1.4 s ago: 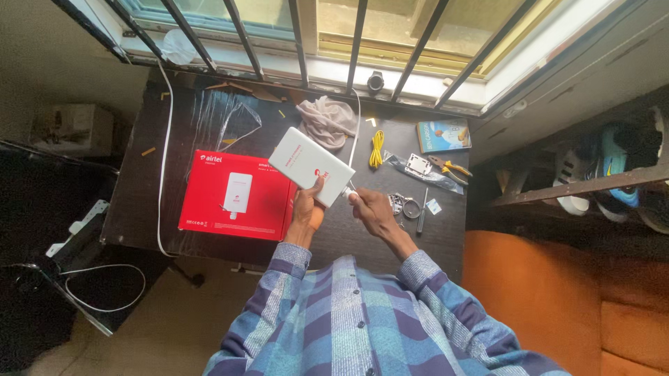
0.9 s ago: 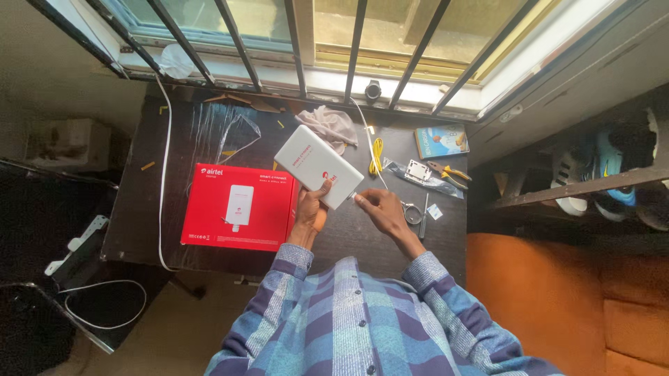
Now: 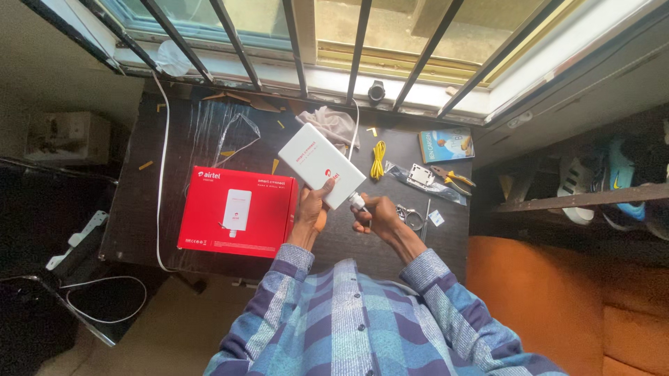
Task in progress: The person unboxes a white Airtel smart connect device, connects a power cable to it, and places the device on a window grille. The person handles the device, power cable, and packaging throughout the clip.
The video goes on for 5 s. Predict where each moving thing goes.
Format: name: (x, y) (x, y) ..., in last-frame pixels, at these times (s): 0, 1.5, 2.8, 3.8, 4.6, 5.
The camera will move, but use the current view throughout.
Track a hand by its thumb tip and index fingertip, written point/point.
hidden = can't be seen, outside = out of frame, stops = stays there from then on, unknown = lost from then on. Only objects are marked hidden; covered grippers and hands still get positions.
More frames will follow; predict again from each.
white power cable: (354, 138) (367, 149) (360, 145) (362, 148) (355, 134) (354, 133)
left hand: (331, 181)/(327, 170) (333, 181)/(328, 170) (340, 184)/(331, 171) (337, 185)/(332, 176) (343, 189)/(337, 173) (342, 194)/(339, 176)

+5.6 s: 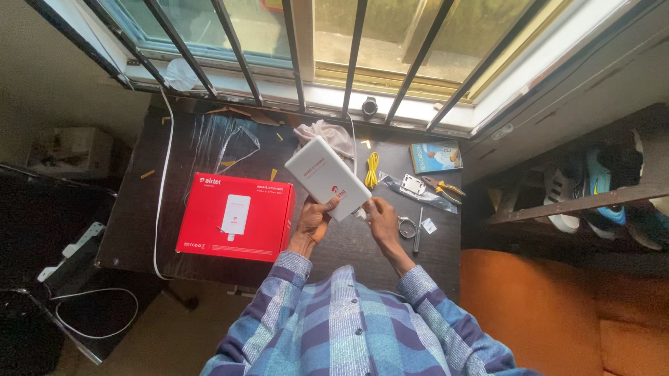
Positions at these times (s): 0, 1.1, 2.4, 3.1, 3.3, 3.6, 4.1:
white Airtel smart connect device: (328, 179) (411, 186) (357, 170) (383, 99) (382, 77) (388, 44) outside
white power cable: (354, 151) (340, 168) hidden (363, 167) (369, 148) (374, 115) (376, 72)
left hand: (336, 201)/(331, 184) (358, 197)/(359, 186) (349, 183)/(351, 175) (384, 119)/(368, 96) (381, 99)/(369, 80) (388, 66)/(375, 48) (411, 3)/outside
right hand: (368, 200)/(364, 199) (405, 221)/(387, 189) (381, 200)/(386, 177) (365, 142)/(407, 104) (371, 120)/(410, 80) (407, 95)/(416, 76) (458, 55)/(461, 40)

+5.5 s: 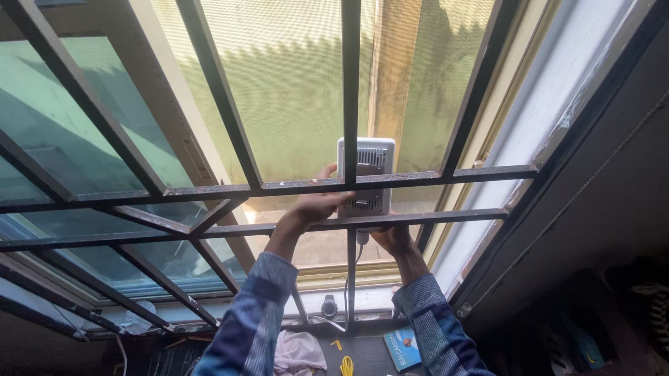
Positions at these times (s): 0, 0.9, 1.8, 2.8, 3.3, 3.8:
white Airtel smart connect device: (366, 180) (356, 174) (384, 166) (391, 172) (386, 170) (391, 173)
white power cable: (348, 280) (345, 277) (353, 264) (363, 262) (353, 262) (363, 263)
left hand: (354, 192)/(343, 167) (348, 174)/(342, 160) (361, 197)/(363, 179) (367, 201)/(362, 191) (371, 188)/(365, 156) (380, 197)/(370, 158)
right hand: (388, 208)/(358, 202) (382, 199)/(398, 193) (393, 180)/(391, 165) (404, 194)/(405, 169) (396, 197)/(398, 172) (408, 194)/(411, 169)

